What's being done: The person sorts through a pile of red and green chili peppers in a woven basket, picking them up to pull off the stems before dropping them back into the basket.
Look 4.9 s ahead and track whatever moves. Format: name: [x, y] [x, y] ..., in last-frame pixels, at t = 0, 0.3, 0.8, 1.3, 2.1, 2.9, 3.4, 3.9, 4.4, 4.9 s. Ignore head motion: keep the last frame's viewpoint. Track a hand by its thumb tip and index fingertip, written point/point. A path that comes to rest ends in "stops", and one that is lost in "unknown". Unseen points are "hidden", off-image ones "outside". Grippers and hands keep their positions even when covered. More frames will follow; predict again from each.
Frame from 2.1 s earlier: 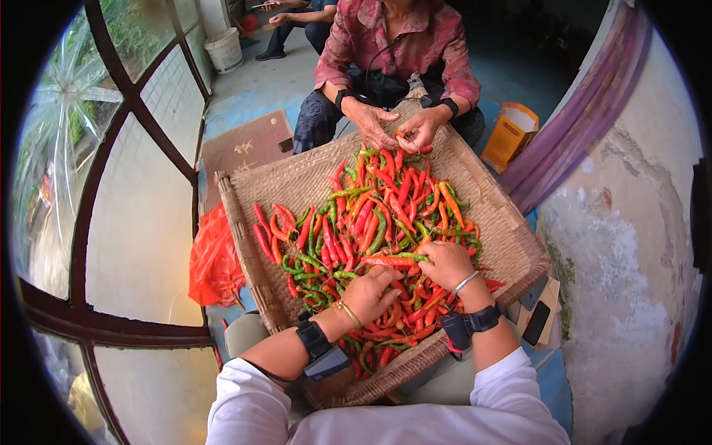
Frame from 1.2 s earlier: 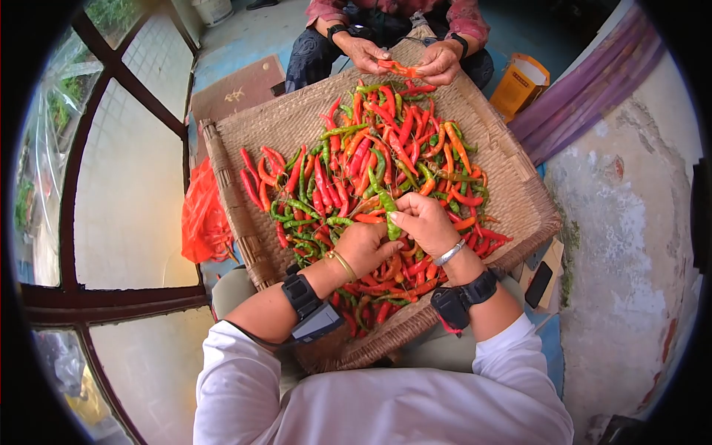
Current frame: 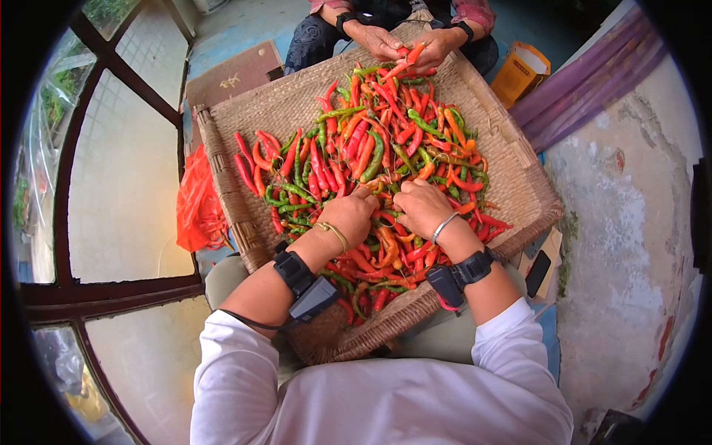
yellow-green chili: hidden hidden [389, 208] [400, 194] hidden hidden hidden hidden hidden hidden
left hand: [365, 220]/[373, 206] [358, 223]/[369, 222] [374, 218]/[379, 200] [383, 217]/[381, 203] [385, 247]/[375, 234] [388, 227]/[382, 213] [379, 198]/[377, 206] [373, 185]/[378, 209] [387, 206]/[381, 207] [391, 224]/[390, 218]
right hand: [401, 218]/[401, 206] [404, 227]/[402, 215] [401, 211]/[407, 206] [424, 178]/[425, 195] [392, 246]/[397, 236] [404, 212]/[407, 201] [404, 207]/[393, 207] [388, 229]/[386, 235] [452, 154]/[450, 144] [443, 193]/[445, 187]

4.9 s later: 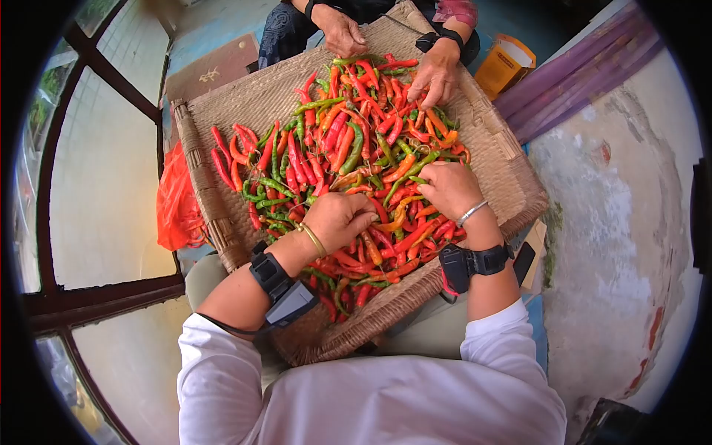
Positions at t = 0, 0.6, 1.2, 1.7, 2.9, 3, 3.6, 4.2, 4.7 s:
long wrinkled green chili: [421, 180] [401, 182] [415, 132] stops
small red chili: hidden hidden hidden hidden hidden [394, 201] [375, 209] [374, 201] hidden
left hand: [371, 218]/[370, 211] [383, 224]/[375, 230] [376, 217]/[375, 211] [376, 220]/[376, 210] [371, 222]/[371, 210] [371, 225]/[373, 212] [382, 223]/[377, 210] [375, 208]/[373, 208] [364, 193]/[369, 197]
right hand: [424, 185]/[427, 179] [398, 178]/[390, 181] [414, 177]/[409, 165] [420, 168]/[423, 162] [399, 180]/[399, 171] [398, 207]/[403, 196] [379, 192]/[377, 198] [378, 185]/[377, 199] [458, 113]/[441, 100]

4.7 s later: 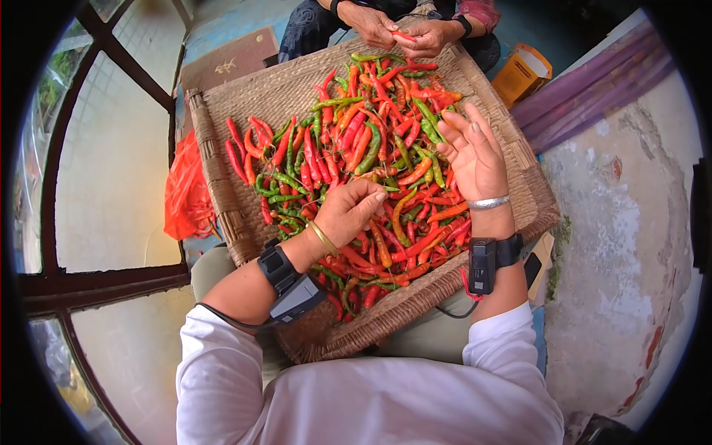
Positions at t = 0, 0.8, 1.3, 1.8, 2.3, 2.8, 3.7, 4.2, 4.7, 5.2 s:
long orange chili: hidden [368, 203] [398, 193] [408, 191] hidden hidden hidden hidden hidden hidden
plump red chili: hidden hidden hidden hidden hidden hidden [358, 206] [386, 175] [398, 185] [446, 107]
left hand: [380, 194]/[385, 199] [362, 169]/[371, 177] [395, 221]/[396, 205] [388, 228]/[391, 207] [376, 242]/[380, 221] [357, 240]/[360, 233] [352, 163]/[356, 177] [372, 189]/[381, 193] [393, 226]/[384, 217] [385, 236]/[385, 211]
right hand: [479, 120]/[462, 106] [373, 215]/[375, 216] [405, 172]/[394, 185] [414, 164]/[408, 180] [400, 186]/[389, 180] [397, 198]/[389, 188] [364, 226]/[371, 232] [375, 204]/[380, 205] [391, 182]/[388, 198] [445, 134]/[432, 126]

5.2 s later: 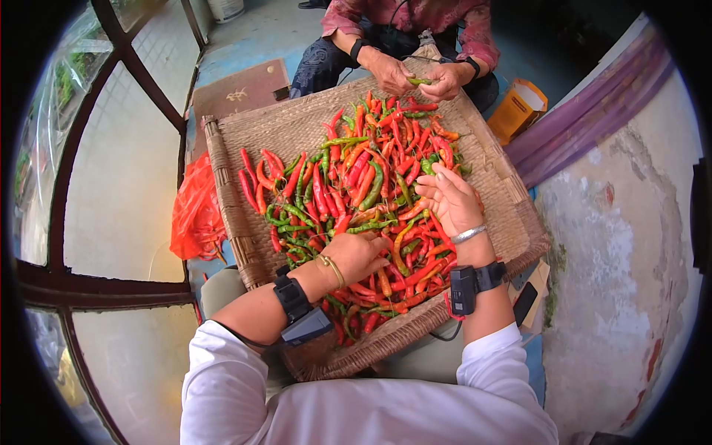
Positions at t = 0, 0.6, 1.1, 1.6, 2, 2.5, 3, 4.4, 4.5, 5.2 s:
tapered green chili: hidden hidden hidden hidden hidden hidden hidden [378, 216] [394, 190] [427, 129]
left hand: [386, 266]/[386, 243] [366, 279]/[374, 263] [386, 269]/[381, 256] [389, 259]/[386, 252] [370, 230]/[369, 216] [367, 237]/[366, 217] [377, 237]/[372, 218] [373, 210]/[382, 227] [371, 208]/[382, 220] [389, 240]/[386, 235]
right hand: [442, 174]/[430, 166] [399, 247]/[399, 233] [395, 236]/[401, 228] [398, 222]/[395, 211] [444, 176]/[442, 165] [413, 227]/[418, 216] [417, 227]/[424, 227] [382, 248]/[393, 250] [396, 220]/[397, 225] [457, 205]/[464, 191]

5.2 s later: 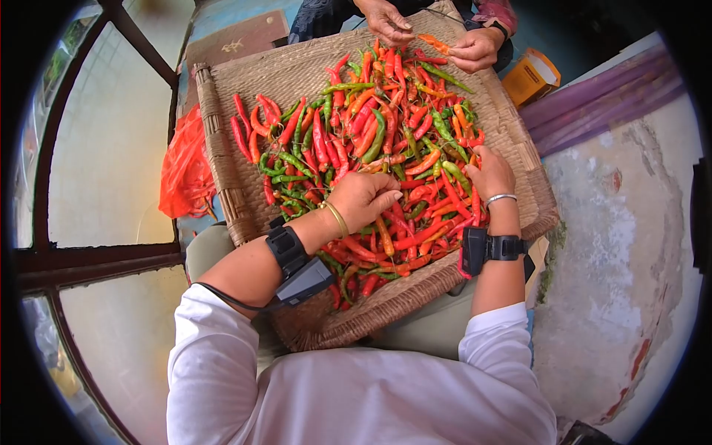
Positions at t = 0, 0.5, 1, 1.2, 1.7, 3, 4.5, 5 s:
short red chili: [413, 185] [410, 198] [395, 192] [409, 188] hidden hidden hidden hidden
long red chili: hidden hidden hidden hidden [451, 190] [407, 189] hidden hidden
large bright green chili: hidden hidden hidden hidden hidden hidden [458, 179] [445, 167]
left hand: [397, 195]/[394, 189] [404, 208]/[403, 187] [400, 202]/[397, 191] [402, 193]/[399, 179] [400, 195]/[397, 191] [403, 220]/[398, 208] [394, 208]/[395, 197] [397, 213]/[393, 198]
right hand: [469, 165]/[477, 150] [413, 183]/[416, 178] [409, 167]/[402, 179] [414, 167]/[413, 178] [443, 169]/[450, 163] [428, 157]/[420, 164] [475, 198]/[476, 180] [424, 190]/[417, 186]

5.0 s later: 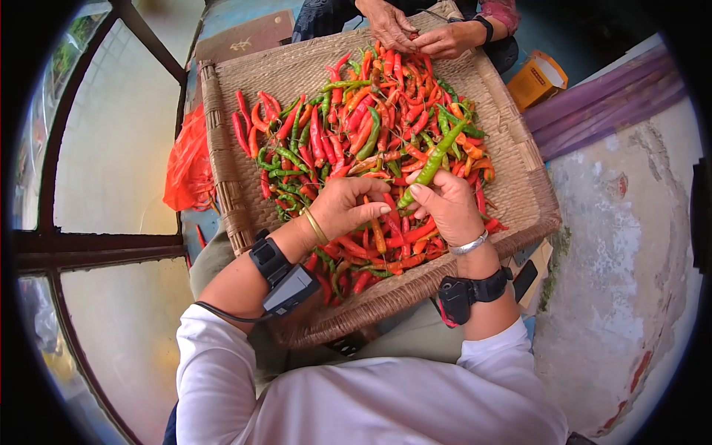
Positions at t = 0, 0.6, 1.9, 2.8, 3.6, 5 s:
large bright green chili: [434, 161] [462, 122] [431, 119] stops
curved light green chili: hidden hidden [387, 205] [420, 101] stops
green-orange chili: hidden hidden hidden [353, 164] [379, 195] hidden
curved dark green chili: [372, 135] [372, 135] [372, 135] [372, 135] [372, 135] [357, 138]
left hand: [386, 208]/[384, 193] [382, 212]/[380, 195] [366, 165]/[384, 185] [372, 168]/[376, 166] [392, 204]/[388, 214] [367, 164]/[367, 161]
right hand: [413, 185]/[407, 181] [464, 124]/[439, 123] [388, 205]/[394, 204] [385, 160]/[380, 163] [384, 181]/[378, 186] [376, 158]/[371, 149]

